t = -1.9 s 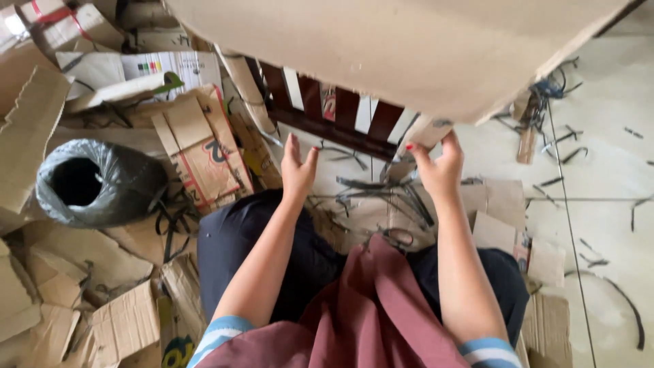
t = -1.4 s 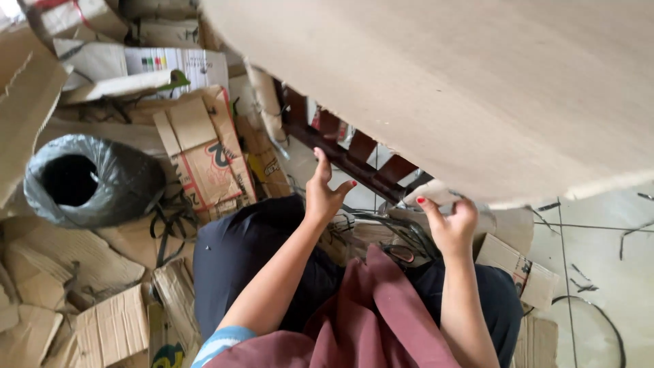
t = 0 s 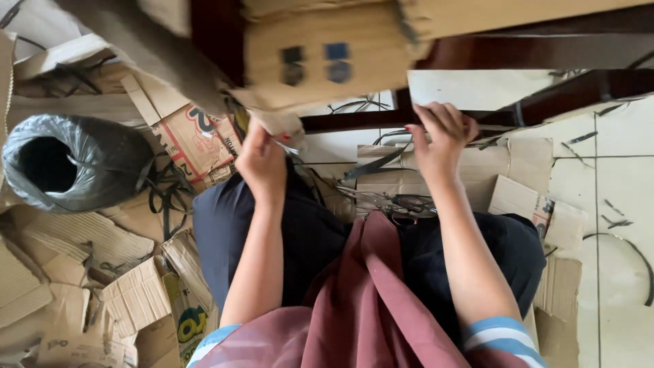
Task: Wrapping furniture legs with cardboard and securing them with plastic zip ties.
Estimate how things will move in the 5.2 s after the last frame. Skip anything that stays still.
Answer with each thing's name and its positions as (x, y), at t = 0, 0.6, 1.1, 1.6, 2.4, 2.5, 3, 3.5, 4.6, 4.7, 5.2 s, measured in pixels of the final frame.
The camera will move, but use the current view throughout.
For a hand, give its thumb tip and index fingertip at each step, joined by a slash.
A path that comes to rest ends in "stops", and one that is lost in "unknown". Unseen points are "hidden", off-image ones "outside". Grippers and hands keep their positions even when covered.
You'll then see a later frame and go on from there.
dark wooden chair partly wrapped in cardboard: (378, 51) (379, 31) stops
long plain cardboard strip: (521, 202) (521, 202) (542, 194) (549, 208) (490, 156) (478, 151) (442, 133) (425, 118) (399, 108) (403, 106) (401, 114)
left hand: (284, 132)/(265, 112) (268, 123)/(221, 118) (300, 152)/(262, 154) (329, 180)/(307, 161) (384, 202)/(393, 125) (381, 195)/(398, 120) (342, 186)/(341, 101) (335, 118)/(336, 97) (365, 129)/(361, 97) (362, 126)/(363, 96) (367, 137)/(361, 108)
right hand: (402, 120)/(412, 107) (477, 178)/(482, 174) (477, 182)/(515, 163) (464, 168)/(470, 165) (514, 149)/(500, 128) (514, 160)/(488, 134) (529, 139)/(529, 121) (509, 130)/(507, 133) (412, 135)/(441, 91) (415, 127)/(448, 94) (415, 142)/(453, 117)

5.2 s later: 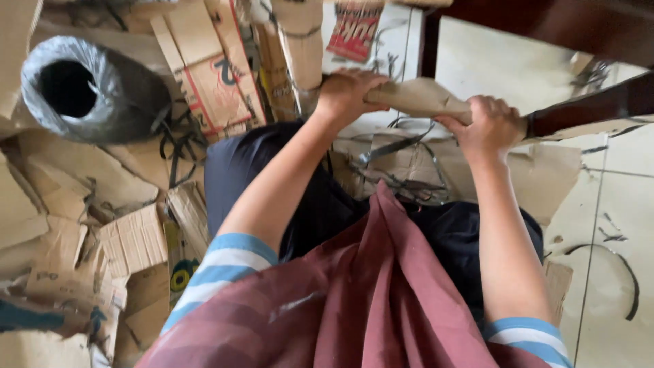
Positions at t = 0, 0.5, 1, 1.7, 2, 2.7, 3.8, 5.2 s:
long plain cardboard strip: (421, 97) (409, 105) stops
black plastic tie strip: hidden (373, 138) (348, 159) (278, 184) (247, 175) (275, 183) (328, 192) (321, 203)
left hand: (386, 110)/(386, 81) (356, 139)/(366, 140) (326, 177)/(327, 172) (269, 194)/(277, 189) (236, 183)/(242, 182) (272, 197)/(273, 196) (318, 204)/(320, 195) (317, 205)/(316, 202)
right hand: (430, 123)/(470, 106) (383, 148)/(381, 143) (363, 175)/(365, 177) (288, 204)/(292, 210) (262, 186)/(262, 195) (268, 208)/(283, 193) (334, 207)/(341, 192) (329, 215)/(332, 209)

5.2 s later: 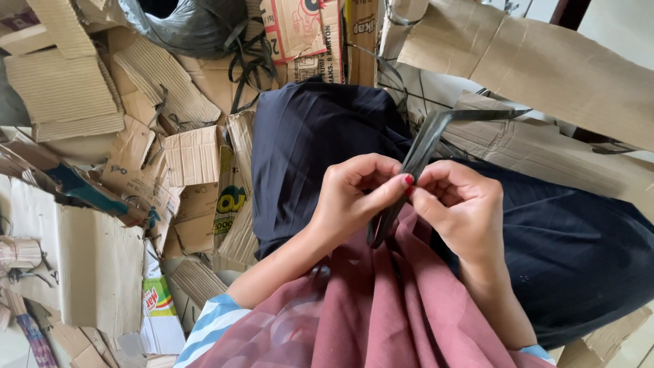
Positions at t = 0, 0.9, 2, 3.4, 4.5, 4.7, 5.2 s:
black plastic tie strip: (407, 179) (436, 157) (449, 135) (520, 123) (411, 74) (406, 65) (408, 79)
left hand: (404, 182)/(403, 177) (296, 96)/(300, 96) (439, 139)/(448, 141) (412, 194)/(409, 196) (405, 87)/(419, 91) (400, 81)/(416, 85) (409, 99)/(411, 105)
right hand: (410, 194)/(416, 188) (638, 134)/(617, 171) (458, 132)/(458, 139) (632, 74)/(636, 59) (440, 2)/outside (414, 37)/(441, 8) (413, 34)/(413, 27)

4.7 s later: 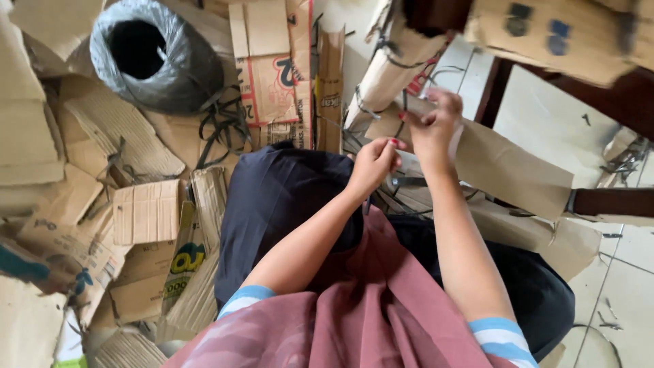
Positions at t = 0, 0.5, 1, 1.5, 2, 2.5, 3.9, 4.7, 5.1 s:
black plastic tie strip: (399, 131) (396, 142) (394, 144) (391, 142) (407, 144) (415, 147) (398, 135) (393, 136) (393, 142)
left hand: (392, 143)/(404, 148) (399, 158)/(396, 163) (397, 161)/(393, 167) (391, 160)/(387, 163) (386, 146)/(393, 137) (397, 136)/(395, 130) (397, 123)/(397, 125) (396, 146)/(383, 125) (394, 142)/(389, 133)
right hand: (406, 110)/(431, 93) (402, 107)/(401, 102) (401, 116)/(401, 121) (393, 132)/(392, 117) (399, 126)/(399, 124) (408, 128)/(399, 130) (392, 143)/(394, 145) (399, 127)/(404, 122) (403, 134)/(402, 135)

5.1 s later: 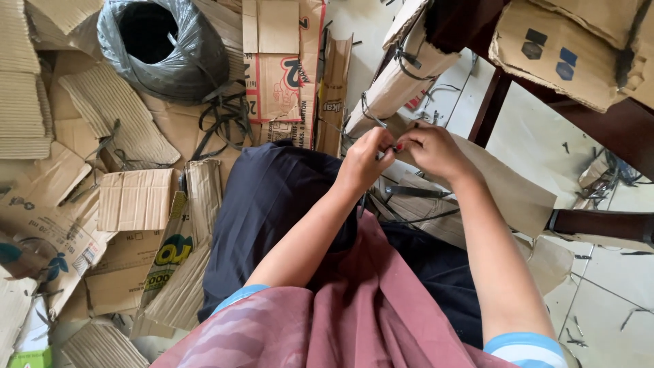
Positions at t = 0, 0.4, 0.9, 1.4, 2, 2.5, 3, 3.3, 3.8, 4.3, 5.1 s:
black plastic tie strip: (391, 149) (399, 144) (395, 144) (391, 143) (402, 146) (397, 144) (405, 136) (403, 128) (396, 138) (397, 131) (399, 121)
left hand: (392, 149)/(389, 140) (398, 148)/(398, 147) (392, 151)/(390, 143) (389, 153)/(387, 137) (401, 150)/(399, 150) (401, 151)/(398, 149) (397, 149)/(399, 158) (391, 143)/(391, 154) (385, 152)/(384, 158) (390, 154)/(384, 143) (394, 132)/(396, 133)
right hand: (401, 143)/(400, 144) (403, 141)/(400, 139) (401, 143)/(400, 143) (406, 141)/(398, 142) (413, 139)/(404, 143) (400, 134)/(400, 137) (410, 118)/(409, 115) (398, 132)/(410, 116) (404, 112)/(412, 115) (409, 99)/(410, 102) (414, 92)/(414, 102)

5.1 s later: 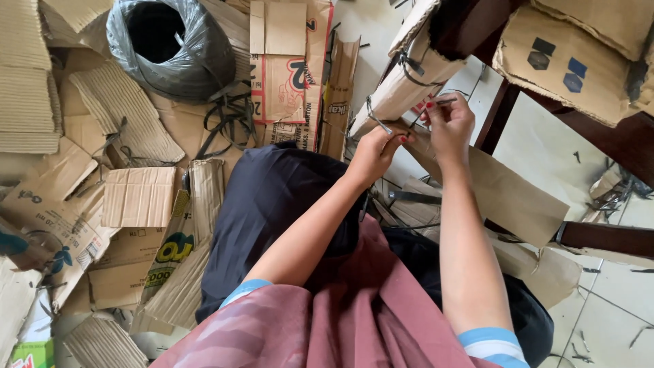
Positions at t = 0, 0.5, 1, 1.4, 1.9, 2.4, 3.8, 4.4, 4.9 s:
black plastic tie strip: (413, 125) (414, 124) (415, 129) (412, 128) (407, 131) (401, 129) (416, 141) stops
black plastic tie strip: hidden hidden hidden hidden hidden hidden hidden (381, 226) (459, 264)
left hand: (407, 136)/(409, 137) (408, 134)/(413, 127) (412, 141)/(411, 133) (408, 132)/(410, 125) (408, 141)/(390, 127) (401, 136)/(397, 134) (390, 238)/(378, 232) (377, 246)/(374, 245) (401, 265)/(415, 275)
right hand: (429, 97)/(429, 106) (415, 133)/(421, 135) (413, 138)/(412, 125) (411, 134)/(414, 134) (420, 126)/(412, 130) (410, 137)/(407, 135) (421, 193)/(420, 196) (383, 220)/(389, 228) (464, 200)/(467, 197)

